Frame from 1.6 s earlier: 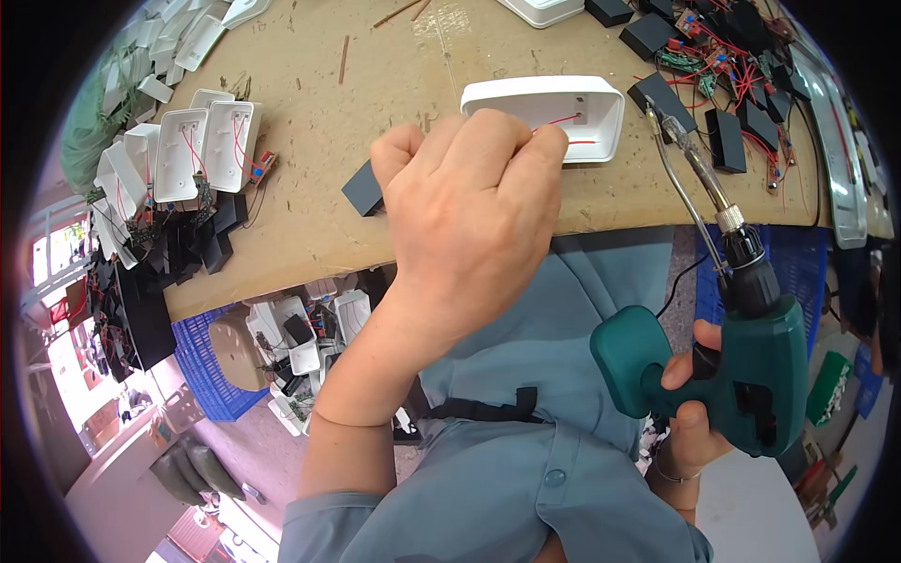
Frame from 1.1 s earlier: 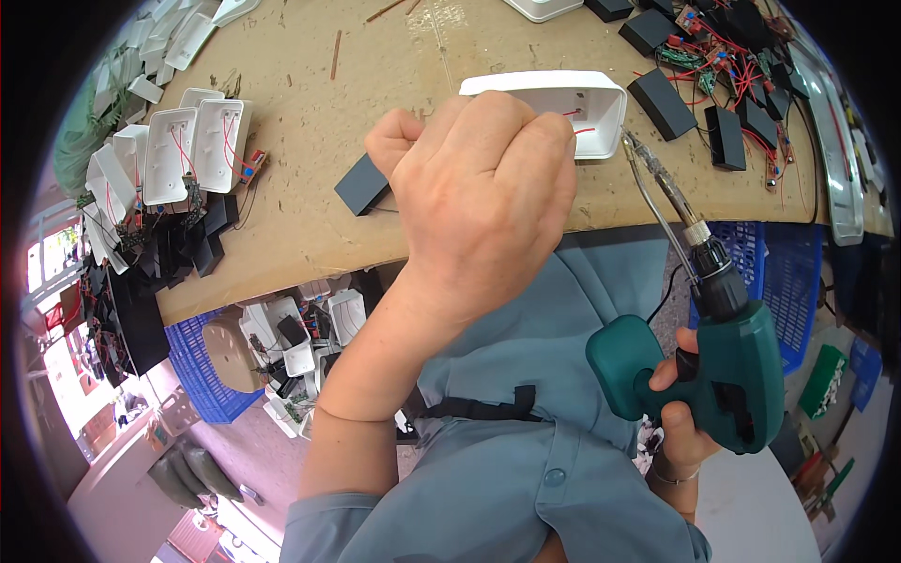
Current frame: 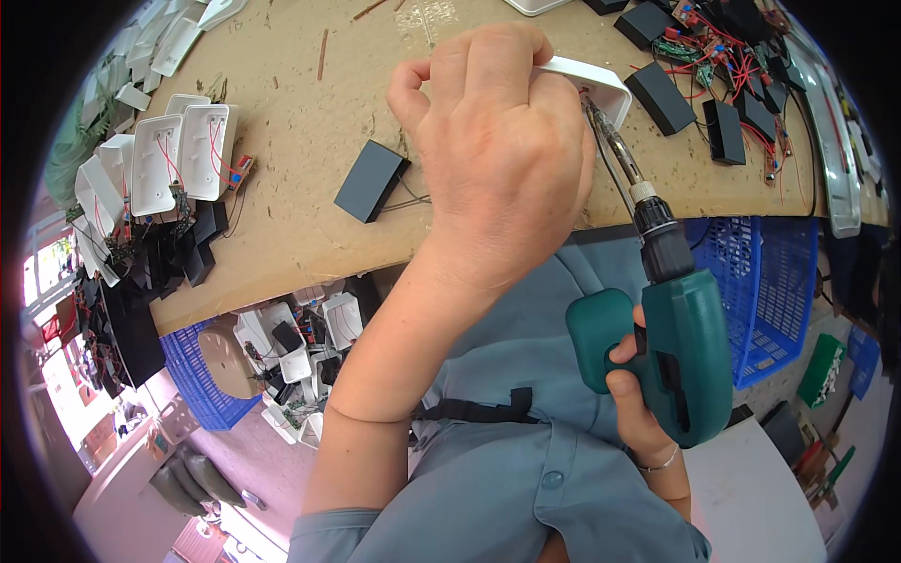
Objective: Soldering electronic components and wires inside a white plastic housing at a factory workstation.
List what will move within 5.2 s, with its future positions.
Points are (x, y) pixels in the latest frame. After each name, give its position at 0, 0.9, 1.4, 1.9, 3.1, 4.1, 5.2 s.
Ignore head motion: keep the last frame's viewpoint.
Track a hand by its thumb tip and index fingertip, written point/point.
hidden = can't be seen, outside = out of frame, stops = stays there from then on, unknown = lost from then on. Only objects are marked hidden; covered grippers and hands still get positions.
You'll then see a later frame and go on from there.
green soldering gun: (679, 345) (668, 336) (657, 333) (661, 339) (727, 371) (729, 385) (706, 315)
black box with wired circuit board: (372, 180) (372, 180) (372, 180) (372, 180) (376, 178) (397, 172) (397, 172)
left hand: (549, 111)/(539, 103) (557, 112)/(549, 95) (570, 110)/(558, 96) (594, 88)/(578, 79) (544, 72)/(531, 70) (558, 91)/(550, 94) (568, 81)/(563, 84)
right hand: (602, 370)/(629, 345) (581, 367)/(609, 343) (572, 367)/(603, 327) (571, 376)/(605, 332) (642, 404)/(707, 324) (653, 411)/(715, 339) (630, 355)/(676, 291)

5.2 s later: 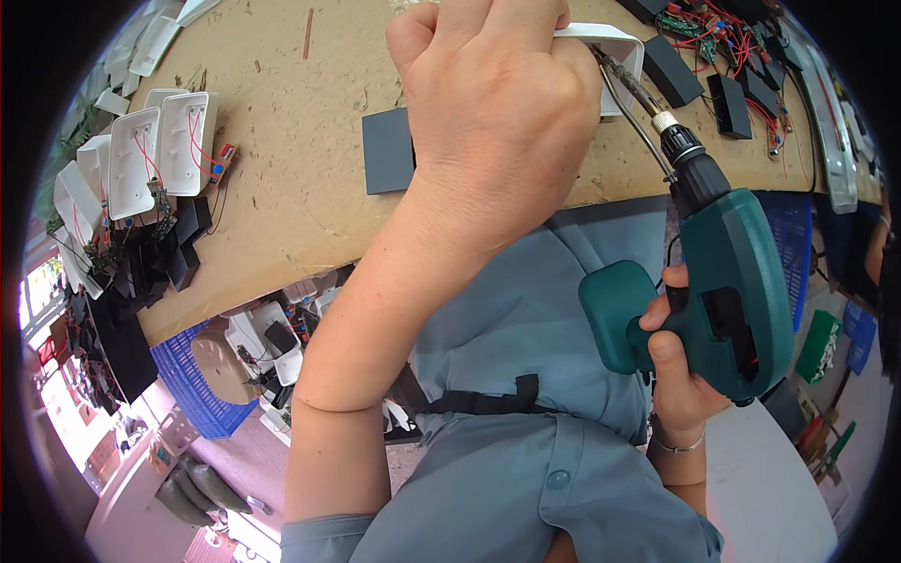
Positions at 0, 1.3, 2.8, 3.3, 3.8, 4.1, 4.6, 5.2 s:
green soldering gun: (725, 289) (760, 346) (791, 295) (796, 271) (781, 278) (795, 282) (790, 305) (790, 295)
white plastic housing: hidden hidden hidden outside outside (539, 42) (559, 47) (598, 98)
right hand: (651, 334)/(692, 266) (703, 393)/(753, 304) (769, 324)/(785, 257) (777, 297)/(787, 240) (767, 304)/(775, 246) (774, 313)/(785, 247) (765, 336)/(788, 269) (770, 323)/(786, 264)

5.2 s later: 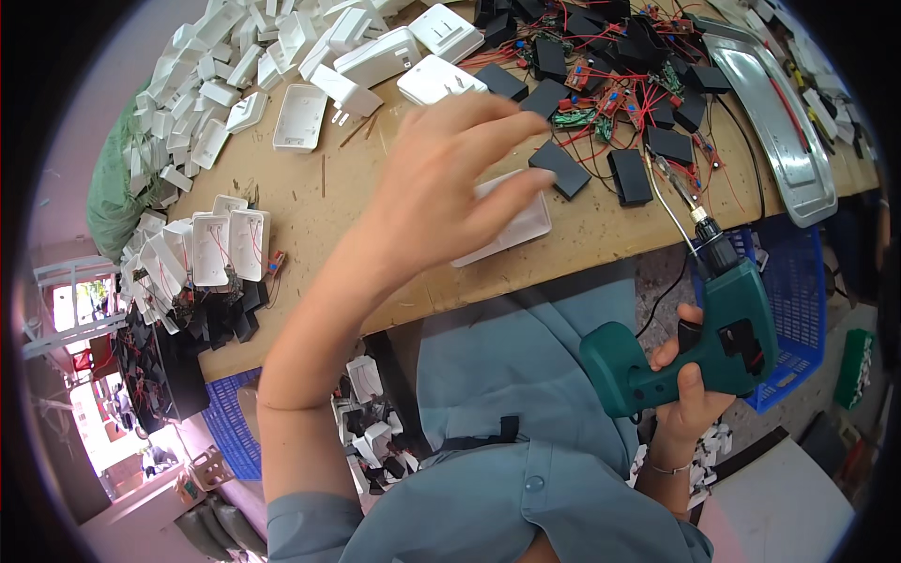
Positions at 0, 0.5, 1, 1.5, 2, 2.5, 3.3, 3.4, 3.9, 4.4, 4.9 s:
green soldering gun: (722, 332) (740, 337) (732, 339) (696, 277) (627, 217) (611, 225) (592, 233) (596, 235) (714, 341) (656, 384) (638, 375)
white plastic housing: (507, 222) (507, 222) (507, 222) (507, 222) (486, 219) (486, 220) (466, 216) (463, 218) (467, 216) (482, 208) (486, 209)
black box with wired circuit board: (562, 169) (576, 84) (319, 178) (342, 222) (367, 264) stops
left hand: (540, 184)/(535, 125) (565, 83)/(556, 68) (279, 176)/(318, 145) (376, 174)/(362, 168) (421, 187)/(411, 189) (390, 202)/(386, 198) (452, 272)/(464, 252) (452, 276)/(461, 260) (492, 274)/(490, 257) (481, 220)/(471, 215) (485, 220)/(472, 218)
right hand: (693, 364)/(722, 303) (708, 367)/(735, 310) (702, 370)/(731, 304) (700, 329)/(681, 237) (640, 248)/(604, 172) (617, 252)/(600, 182) (588, 250)/(575, 180) (600, 257)/(582, 183) (680, 387)/(708, 289) (604, 433)/(634, 357) (583, 420)/(615, 352)

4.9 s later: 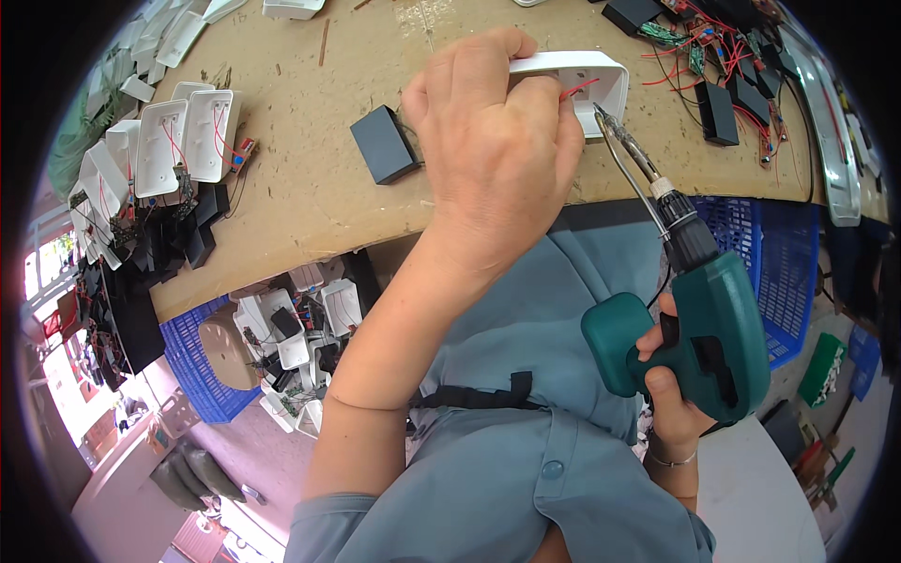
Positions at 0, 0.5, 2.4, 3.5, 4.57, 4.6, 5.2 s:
green soldering gun: (711, 331) (710, 309) (715, 308) (755, 357) (725, 306) (724, 305) (725, 291)
left hand: (558, 108)/(545, 100) (557, 110)/(546, 102) (561, 111)/(548, 100) (570, 119)/(584, 110) (551, 92)/(546, 105) stops
right hand: (646, 376)/(683, 300) (647, 350)/(683, 286) (645, 357)/(695, 283) (697, 397)/(745, 312) (672, 353)/(699, 276) (671, 350)/(698, 273) (669, 332)/(698, 265)

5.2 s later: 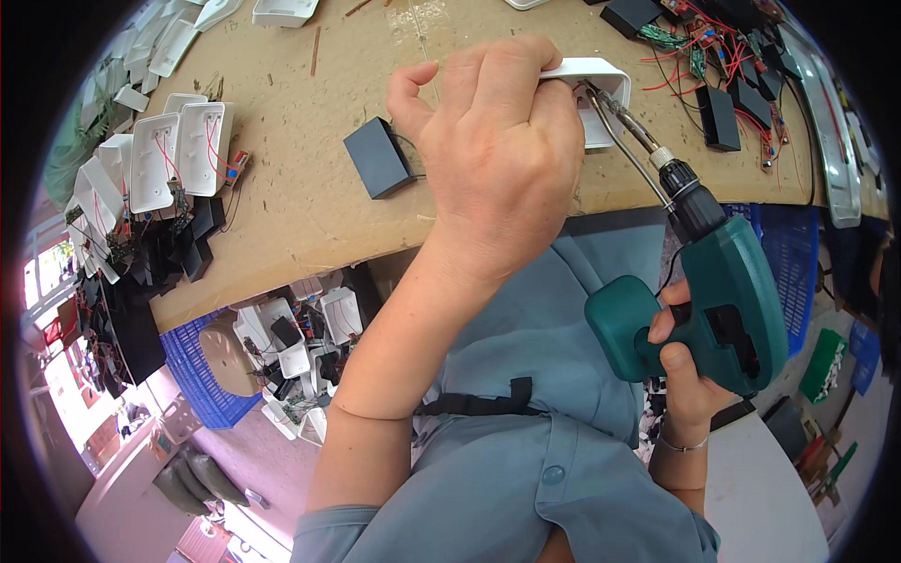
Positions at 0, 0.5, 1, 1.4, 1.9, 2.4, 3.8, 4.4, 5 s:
green soldering gun: (725, 303) (725, 309) (725, 307) (724, 301) (725, 305) (725, 315) (735, 306) (740, 335) (757, 352)
left hand: (551, 102)/(545, 112) (557, 100)/(550, 107) (557, 97)/(548, 102) (552, 101)/(544, 107) (554, 101)/(548, 104) (558, 106)/(552, 104) (555, 110)/(548, 111) (552, 104)/(546, 103) (572, 120)/(558, 91)
right hand: (667, 345)/(697, 276) (668, 352)/(698, 281) (668, 349)/(698, 278) (666, 344)/(694, 276) (661, 350)/(689, 293) (659, 363)/(700, 291) (664, 356)/(710, 294) (672, 379)/(726, 297) (698, 390)/(750, 306)

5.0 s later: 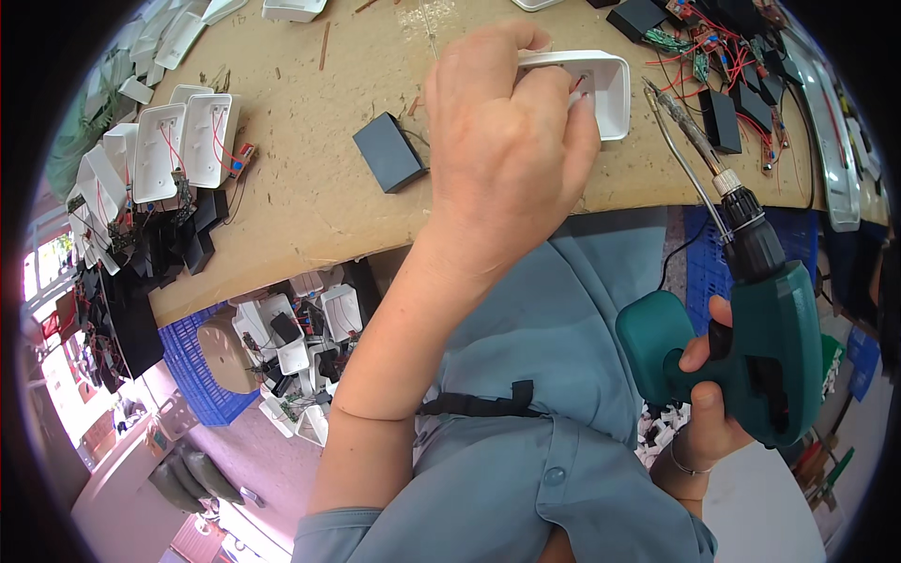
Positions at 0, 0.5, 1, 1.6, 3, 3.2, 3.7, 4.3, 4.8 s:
green soldering gun: (760, 345) (779, 346) (775, 312) (776, 300) (798, 317) (800, 317) (799, 312) (806, 309) (808, 300)
white plastic housing: (572, 93) (535, 58) hidden (58, 224) hidden hidden hidden hidden hidden
black box with wired circuit board: (635, 18) (635, 18) (635, 18) (635, 18) (635, 18) (635, 18) outside hidden hidden
left hand: (580, 114)/(566, 84) (514, 109)/(447, 12) unknown
right hand: (703, 383)/(753, 300) (743, 376)/(777, 295) (760, 339)/(770, 267) (763, 330)/(778, 257) (782, 352)/(802, 288) (783, 352)/(803, 289) (787, 340)/(802, 284) (792, 341)/(811, 276) (792, 335)/(809, 266)

